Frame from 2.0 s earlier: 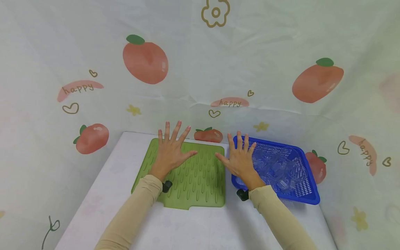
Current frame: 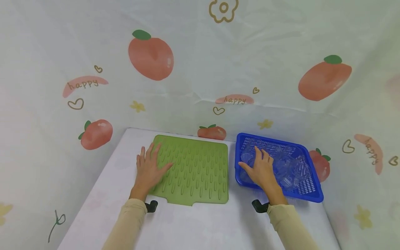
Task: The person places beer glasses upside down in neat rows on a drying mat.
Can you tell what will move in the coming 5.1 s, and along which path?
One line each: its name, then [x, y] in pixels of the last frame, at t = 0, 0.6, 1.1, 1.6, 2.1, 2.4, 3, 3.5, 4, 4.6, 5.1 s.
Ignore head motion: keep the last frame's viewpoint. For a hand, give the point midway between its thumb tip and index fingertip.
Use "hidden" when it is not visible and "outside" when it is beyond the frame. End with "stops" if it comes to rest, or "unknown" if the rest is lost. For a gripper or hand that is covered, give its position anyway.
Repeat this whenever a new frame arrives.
clear glass beer mug: hidden [253, 172] [253, 172] [253, 171] [252, 168] [252, 166] [251, 159] [244, 158] [228, 154] [215, 152] [203, 150]
left hand: [164, 154] [156, 162] unknown
right hand: [248, 155] [250, 161] [251, 165] [251, 164] [252, 163] [253, 159] [254, 152] [245, 151] [235, 147] [224, 145] [213, 145]

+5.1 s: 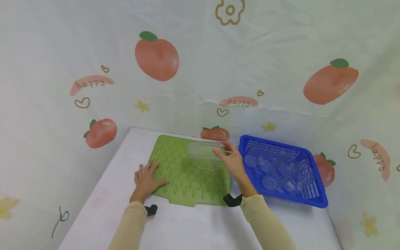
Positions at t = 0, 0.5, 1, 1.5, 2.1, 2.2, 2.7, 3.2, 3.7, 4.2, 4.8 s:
clear glass beer mug: [206, 151] [197, 150] [192, 152] [184, 158] [181, 161] [179, 161] [178, 161] [179, 159] [176, 155] [174, 151] [168, 144]
right hand: [216, 146] [207, 146] [201, 148] [195, 154] [191, 157] [191, 157] [190, 156] [190, 156] [193, 156] [198, 157] [205, 155]

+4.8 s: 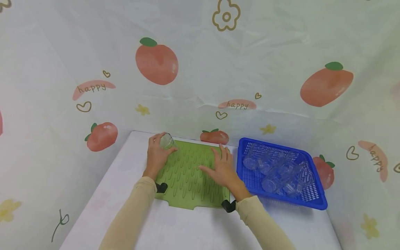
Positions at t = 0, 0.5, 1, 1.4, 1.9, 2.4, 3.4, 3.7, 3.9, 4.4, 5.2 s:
left hand: [168, 141] [169, 139] [169, 138] [169, 138] [164, 142] [158, 155] [158, 171] stops
right hand: [204, 158] [212, 157] [218, 157] [222, 157] unknown

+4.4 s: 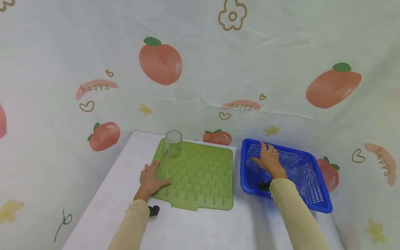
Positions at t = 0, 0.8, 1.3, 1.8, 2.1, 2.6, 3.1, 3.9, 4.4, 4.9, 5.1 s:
clear glass beer mug: [257, 158] [257, 158] [257, 154] [255, 152] [253, 150] [240, 149] [230, 148] [215, 151] [206, 153] [201, 158] [200, 159]
right hand: [256, 150] [257, 149] [256, 148] [256, 147] [255, 145] [243, 147] [238, 146] [226, 149] [217, 153] [211, 158] [209, 159]

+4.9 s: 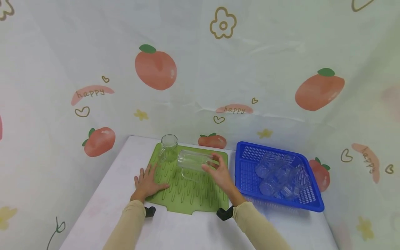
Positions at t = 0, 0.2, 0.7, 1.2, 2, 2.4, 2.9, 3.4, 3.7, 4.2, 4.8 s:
clear glass beer mug: [196, 160] [195, 161] [193, 164] [190, 167] [187, 168] [188, 166] [189, 164] [190, 163] [191, 161] [193, 156] [191, 152]
left hand: [159, 175] [158, 172] [153, 159] [162, 152] [176, 155] [181, 156] [183, 158] [186, 157] [188, 156] [194, 153] [196, 149]
right hand: [205, 161] [204, 161] [202, 163] [199, 165] [196, 166] [197, 164] [200, 163] [205, 162] [209, 162] [214, 161] [222, 159]

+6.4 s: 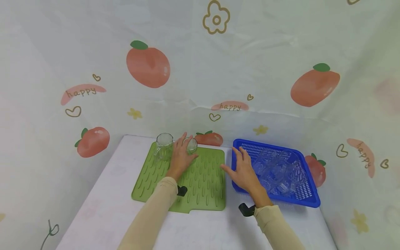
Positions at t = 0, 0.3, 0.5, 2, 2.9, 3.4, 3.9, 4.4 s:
left hand: [193, 146] [192, 149] [189, 152] [154, 172] [157, 177] stops
right hand: [226, 157] [228, 157] [231, 157] [255, 151] [262, 151] [265, 155] stops

